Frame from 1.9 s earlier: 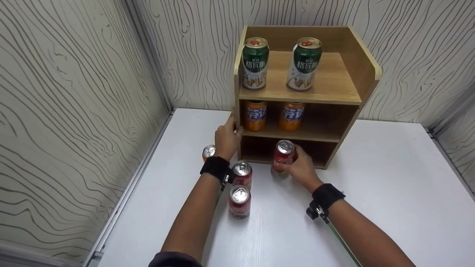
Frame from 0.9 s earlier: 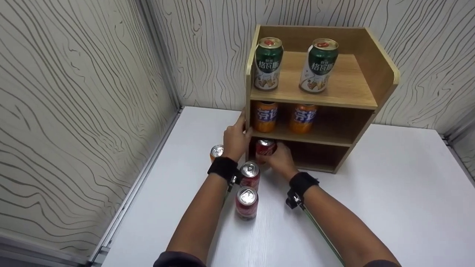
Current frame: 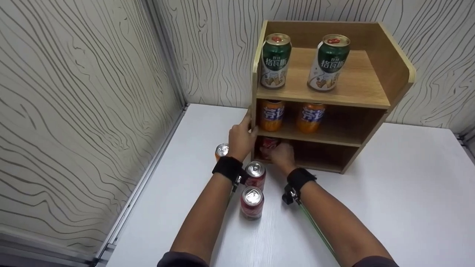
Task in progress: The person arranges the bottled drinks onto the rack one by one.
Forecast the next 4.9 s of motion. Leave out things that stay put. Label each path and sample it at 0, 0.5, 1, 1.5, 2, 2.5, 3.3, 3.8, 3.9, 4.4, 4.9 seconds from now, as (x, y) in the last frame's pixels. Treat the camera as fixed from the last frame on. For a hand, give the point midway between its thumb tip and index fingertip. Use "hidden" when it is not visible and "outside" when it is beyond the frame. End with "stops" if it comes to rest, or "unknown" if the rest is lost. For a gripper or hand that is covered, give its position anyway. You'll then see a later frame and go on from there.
red soda can: (252, 202) (252, 202) (252, 202) (252, 202) (252, 202) (252, 202) (251, 202) (253, 203) (253, 203) (258, 210) (269, 209)
right hand: (272, 153) (272, 150) (274, 151) (285, 155) (293, 165) (277, 191) (258, 209) (256, 209) (257, 209) (262, 216) (274, 215)

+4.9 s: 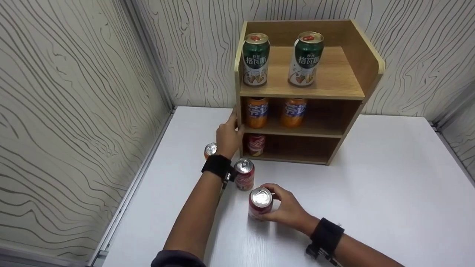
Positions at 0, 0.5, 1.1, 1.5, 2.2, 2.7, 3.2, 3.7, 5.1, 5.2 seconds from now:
red soda can: (260, 203) (274, 187) (286, 165) (288, 154) (288, 148) stops
right hand: (264, 208) (278, 191) (291, 169) (295, 157) (293, 148) (292, 148) (289, 147) (291, 149) (301, 151) (304, 153)

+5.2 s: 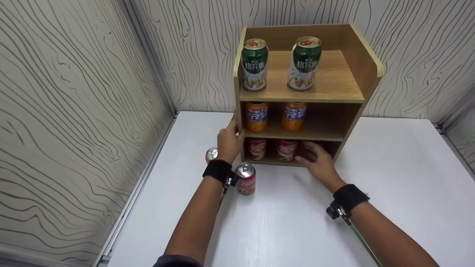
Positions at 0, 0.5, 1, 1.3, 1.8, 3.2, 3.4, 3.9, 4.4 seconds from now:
left hand: (247, 126) (248, 128) (247, 128) (248, 129) (247, 127) (246, 146) (250, 157) (253, 171) (252, 179)
right hand: (305, 156) (330, 145) (372, 131) (358, 147) (341, 150) stops

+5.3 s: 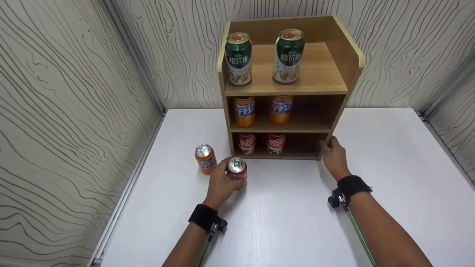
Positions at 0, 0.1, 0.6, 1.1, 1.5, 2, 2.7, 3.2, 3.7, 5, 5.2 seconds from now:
red soda can: (237, 173) (238, 172) (251, 164) (269, 156) (284, 152) (306, 148) stops
left hand: (246, 177) (246, 176) (258, 167) (276, 160) (293, 157) (312, 153) (313, 150) (315, 146) (315, 148) (300, 151) (295, 153)

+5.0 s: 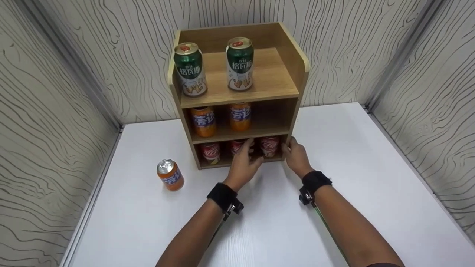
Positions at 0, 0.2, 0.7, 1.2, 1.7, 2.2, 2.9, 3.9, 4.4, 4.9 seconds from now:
orange Fanta can: (170, 174) (170, 174) (170, 174) (170, 174) (169, 173) (170, 175) (191, 161) (246, 138) (262, 128) (275, 119)
left hand: (264, 154) (258, 157) (219, 156) (178, 171) (175, 175) (176, 178) (198, 163) (253, 140) (270, 132) (281, 123)

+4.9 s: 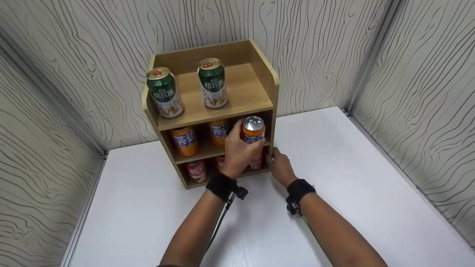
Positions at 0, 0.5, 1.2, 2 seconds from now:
left hand: (260, 136) (264, 128) (264, 126) (256, 140)

